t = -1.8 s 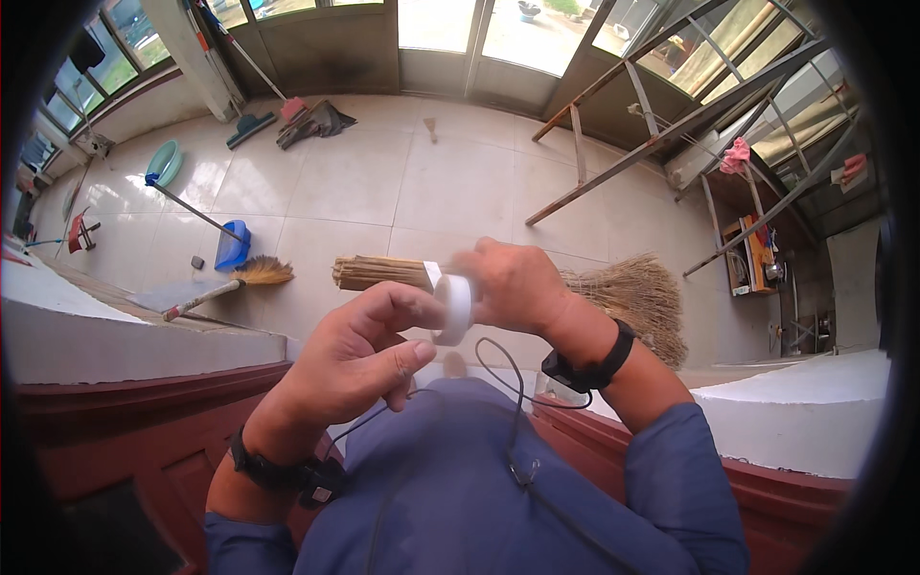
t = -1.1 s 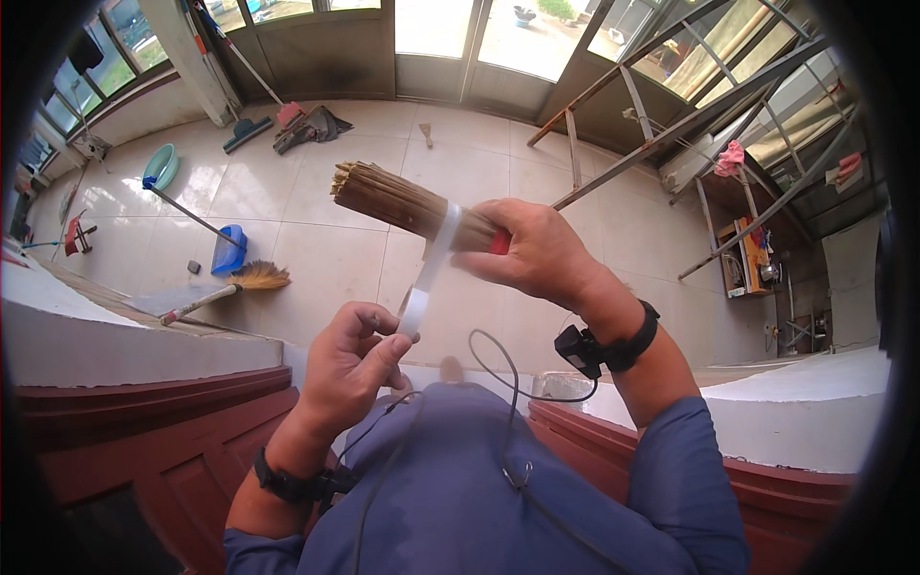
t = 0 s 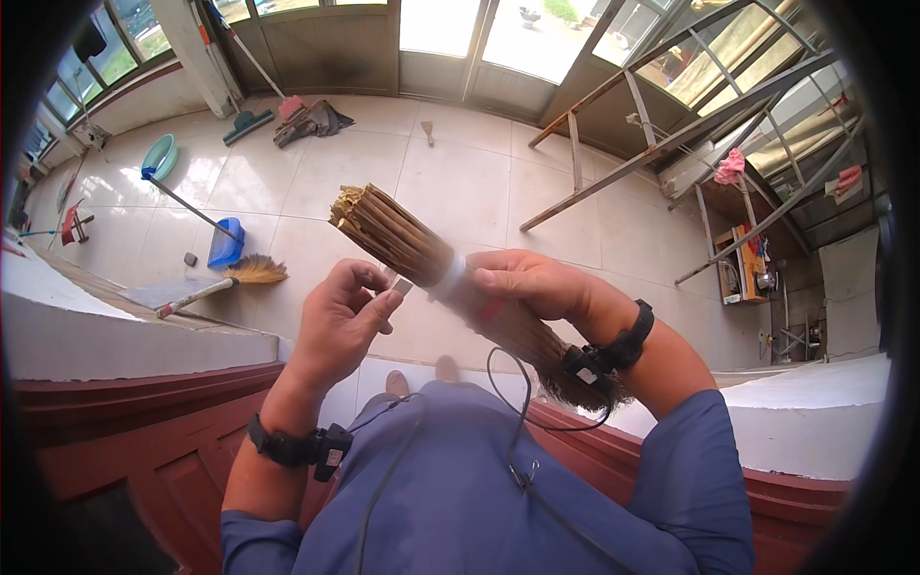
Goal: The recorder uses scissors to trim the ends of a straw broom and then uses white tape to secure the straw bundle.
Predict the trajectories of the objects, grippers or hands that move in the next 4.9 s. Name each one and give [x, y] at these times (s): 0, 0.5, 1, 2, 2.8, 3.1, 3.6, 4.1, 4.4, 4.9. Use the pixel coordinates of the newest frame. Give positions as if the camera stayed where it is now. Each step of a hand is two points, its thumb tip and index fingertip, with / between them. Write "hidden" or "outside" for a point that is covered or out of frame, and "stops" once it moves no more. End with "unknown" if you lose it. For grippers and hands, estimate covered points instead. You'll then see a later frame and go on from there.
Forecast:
straw broom: [486, 305] [489, 313] [488, 322] [482, 329] [481, 341] [481, 341] [479, 336] [484, 333] [480, 348] [474, 350]
roll of white tape: [397, 289] [410, 298] [410, 306] [409, 323] [401, 336] [404, 334] [407, 334] [408, 339] [401, 342] [403, 332]
left hand: [397, 292]/[384, 282] [411, 303]/[398, 293] [410, 311]/[394, 304] [405, 349]/[392, 328] [410, 348]/[391, 336] [413, 342]/[396, 334] [415, 348]/[397, 339] [412, 356]/[400, 351] [409, 352]/[395, 350] [409, 338]/[394, 339]
right hand: [474, 264]/[454, 291] [472, 263]/[445, 290] [471, 309]/[450, 289] [471, 302]/[446, 296] [461, 314]/[443, 312] [458, 334]/[442, 312] [462, 312]/[442, 309] [461, 351]/[449, 311] [459, 347]/[441, 328] [448, 316]/[434, 319]

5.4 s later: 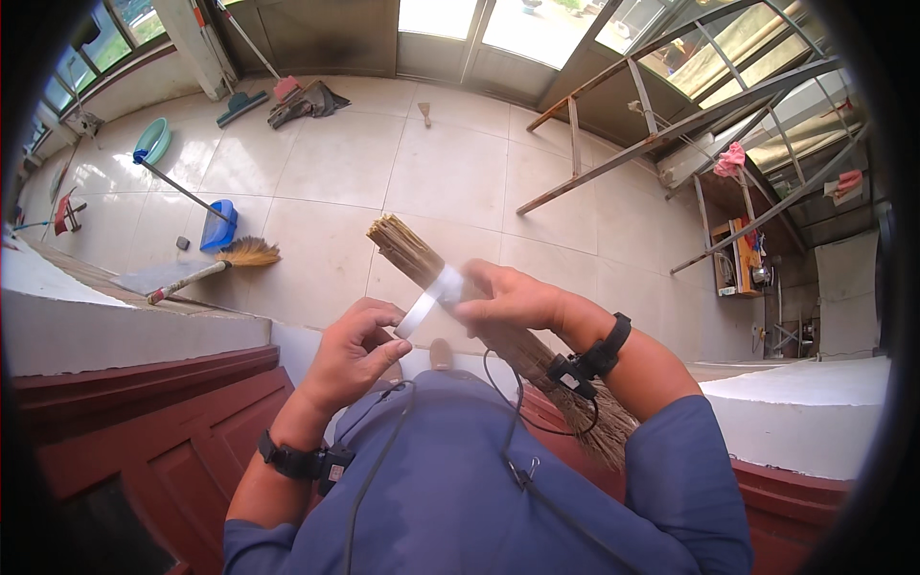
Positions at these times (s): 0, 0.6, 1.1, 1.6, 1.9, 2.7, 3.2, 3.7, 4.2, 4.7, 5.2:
straw broom: [492, 328] [493, 325] [492, 333] [485, 332] [488, 332] [487, 335] [483, 341] [481, 350] [475, 338] [471, 328] [478, 312]
roll of white tape: [408, 322] [409, 319] [406, 317] [407, 316] [406, 319] [401, 319] [402, 312] [399, 326] [397, 338] [389, 341] [401, 309]
left hand: [408, 339]/[402, 323] [407, 339]/[405, 337] [408, 330]/[401, 328] [416, 325]/[407, 303] [417, 328]/[409, 316] [404, 332]/[392, 328] [412, 324]/[394, 333] [419, 327]/[405, 288] [409, 319]/[401, 289] [399, 318]/[387, 288] [387, 318]/[397, 319]
right hand: [457, 311]/[456, 288] [467, 288]/[451, 296] [475, 326]/[442, 304] [460, 291]/[437, 298] [453, 339]/[447, 292] [474, 319]/[448, 302] [452, 317]/[430, 306] [463, 303]/[442, 296] [441, 303]/[434, 308] [441, 343]/[452, 307] [453, 323]/[466, 290]

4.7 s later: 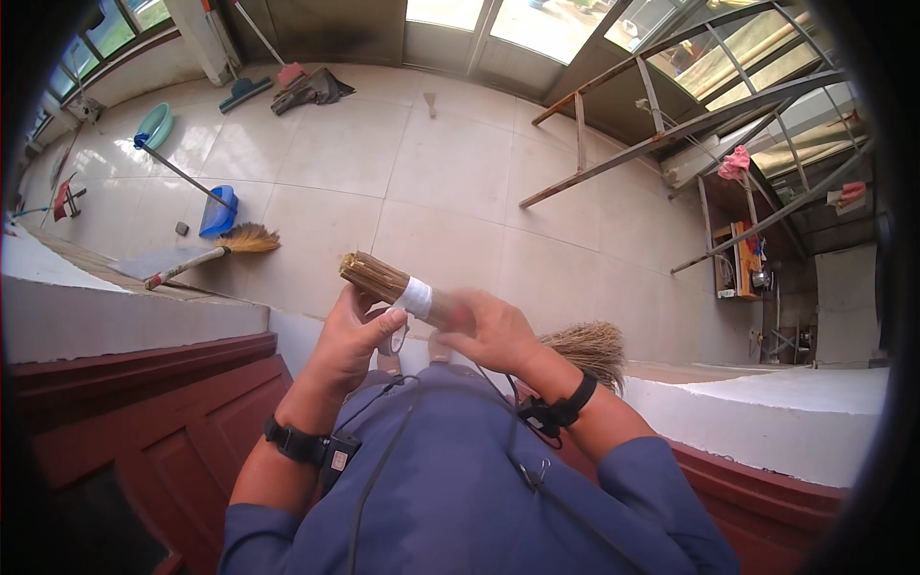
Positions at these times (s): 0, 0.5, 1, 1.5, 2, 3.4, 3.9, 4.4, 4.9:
straw broom: [474, 319] [482, 304] [484, 304] [477, 345] [482, 336] [495, 323] [487, 330] [489, 326] [495, 317]
roll of white tape: [391, 331] [404, 298] [394, 308] [386, 313] [394, 302] [411, 302] [414, 312] [414, 306] [395, 293]
left hand: [402, 307]/[390, 275] [389, 306]/[400, 308] [387, 306]/[390, 311] [403, 309]/[402, 292] [411, 300]/[404, 285] [405, 310]/[407, 312] [419, 317]/[411, 308] [416, 323]/[410, 307] [398, 306]/[390, 300]
right hand: [444, 333]/[456, 298] [456, 314]/[471, 280] [473, 314]/[469, 291] [479, 321]/[456, 337] [453, 321]/[464, 300] [479, 322]/[468, 302] [475, 295]/[458, 309] [447, 321]/[461, 284] [459, 305]/[462, 280]

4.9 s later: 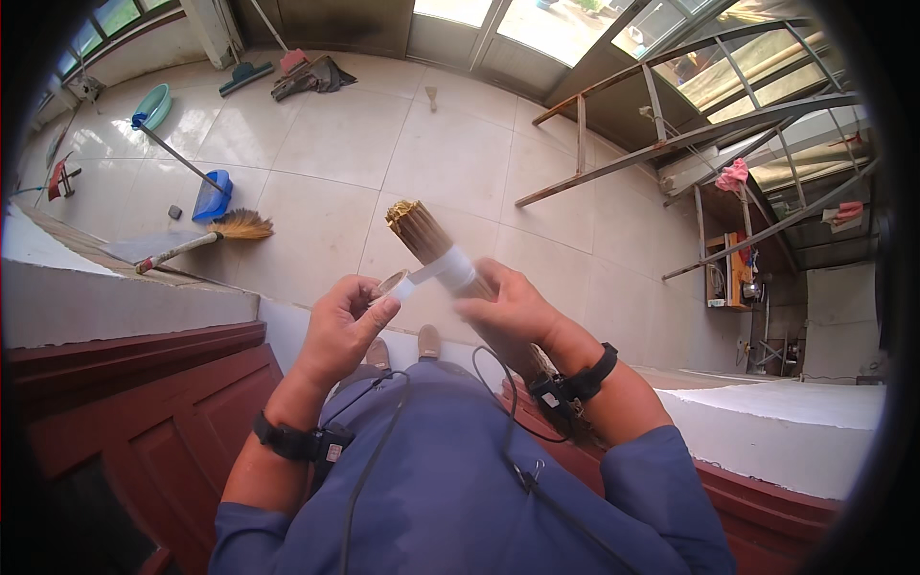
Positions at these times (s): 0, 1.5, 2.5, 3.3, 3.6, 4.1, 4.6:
straw broom: [492, 316] [490, 329] [486, 342] [467, 340] [470, 334] [491, 320] [485, 338]
roll of white tape: [392, 289] [414, 297] [391, 289] [388, 297] [408, 301] [397, 288] [391, 283]
left hand: [395, 302]/[387, 295] [408, 316]/[405, 305] [391, 300]/[386, 297] [402, 296]/[392, 297] [412, 310]/[400, 307] [400, 304]/[392, 307] [399, 294]/[398, 299]
right hand: [456, 303]/[459, 278] [453, 331]/[456, 288] [478, 305]/[449, 312] [441, 316]/[440, 305] [436, 323]/[452, 287] [472, 302]/[471, 278] [478, 311]/[449, 306]

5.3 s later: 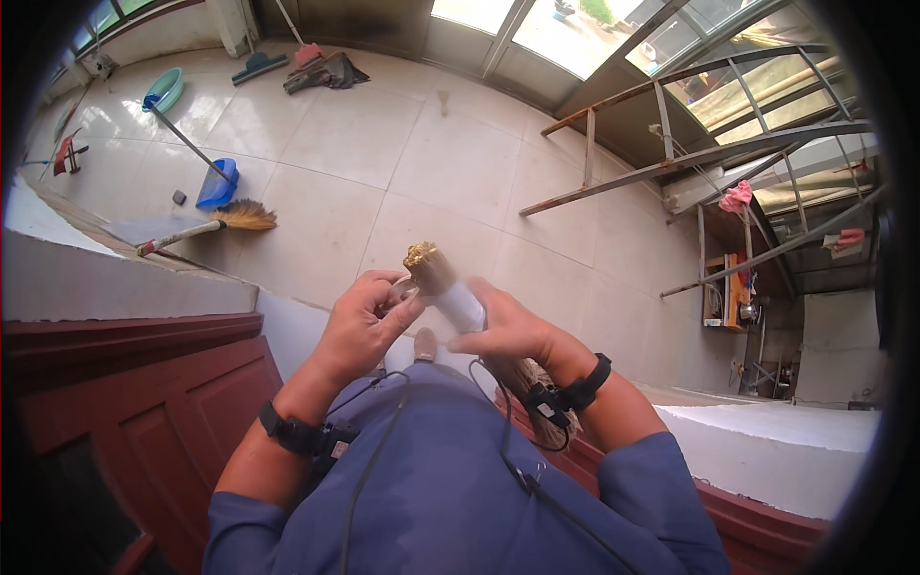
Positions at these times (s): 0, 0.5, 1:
straw broom: [486, 342] [502, 296] [492, 319]
right hand: [451, 338]/[446, 294] [459, 287]/[485, 261] [455, 310]/[470, 273]

